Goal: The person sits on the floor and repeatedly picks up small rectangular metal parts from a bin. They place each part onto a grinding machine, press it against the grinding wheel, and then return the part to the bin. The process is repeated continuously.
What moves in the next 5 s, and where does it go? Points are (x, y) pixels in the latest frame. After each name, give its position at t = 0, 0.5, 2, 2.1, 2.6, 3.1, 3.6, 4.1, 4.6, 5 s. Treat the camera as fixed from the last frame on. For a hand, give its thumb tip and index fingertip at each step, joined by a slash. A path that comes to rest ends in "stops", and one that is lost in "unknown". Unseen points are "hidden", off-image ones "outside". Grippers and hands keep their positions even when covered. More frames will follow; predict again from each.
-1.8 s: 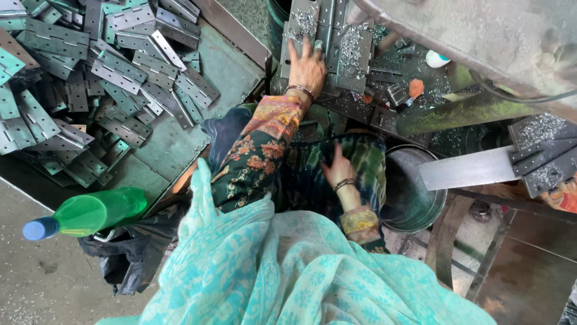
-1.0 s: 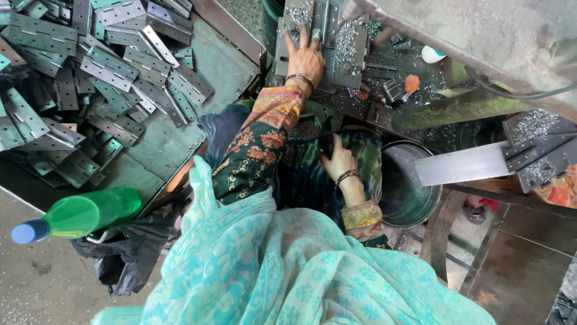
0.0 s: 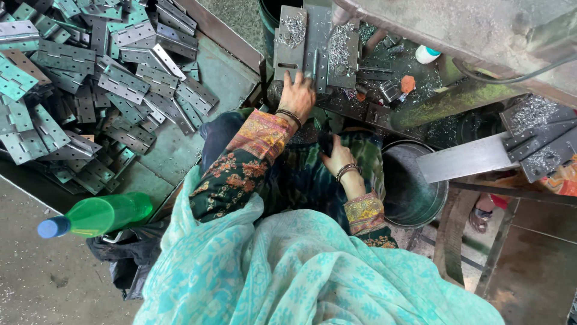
steel hinge with holes: (316, 66) (318, 77) (318, 57) (318, 56) (317, 53) (317, 53) (316, 52) (315, 47) (318, 44) (319, 37)
left hand: (308, 99)/(308, 89) (314, 86)/(316, 75) (314, 79)/(311, 74) (314, 78)/(311, 74) (313, 79)/(311, 75) (313, 79)/(310, 72) (316, 80)/(313, 68) (319, 71)/(312, 56) (314, 65)/(311, 51) (318, 60)/(313, 48)

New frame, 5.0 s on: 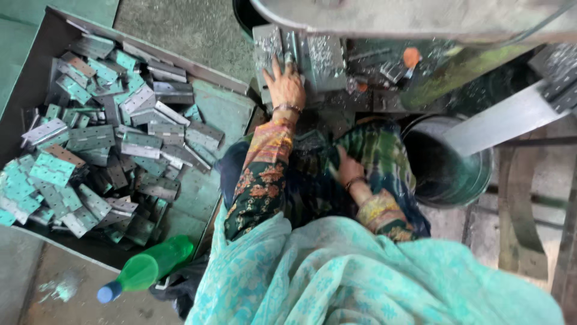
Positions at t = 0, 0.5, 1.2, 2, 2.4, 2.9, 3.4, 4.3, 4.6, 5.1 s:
steel hinge with holes: (197, 157) (197, 157) (197, 157) (192, 146) (265, 81) (299, 84) (296, 70) (295, 47) (297, 54) (292, 41)
black machine lever handle: (331, 156) (330, 153) (335, 144) (329, 145) (329, 145) (329, 146) (330, 147) (333, 158) (334, 155) (334, 152)
left hand: (299, 73)/(291, 62) (297, 77)/(292, 69) (252, 85)/(241, 76) (196, 153)/(174, 155) (254, 88)/(232, 67) (300, 104)/(296, 94) (301, 96)/(297, 91) (300, 79)/(298, 67) (301, 79)/(298, 74) (299, 75)/(296, 64)
right hand: (329, 166)/(338, 144) (329, 165)/(337, 142) (332, 157)/(339, 133) (326, 157)/(335, 132) (328, 158)/(338, 131) (327, 159)/(336, 131) (327, 159)/(337, 133) (329, 163)/(338, 140) stops

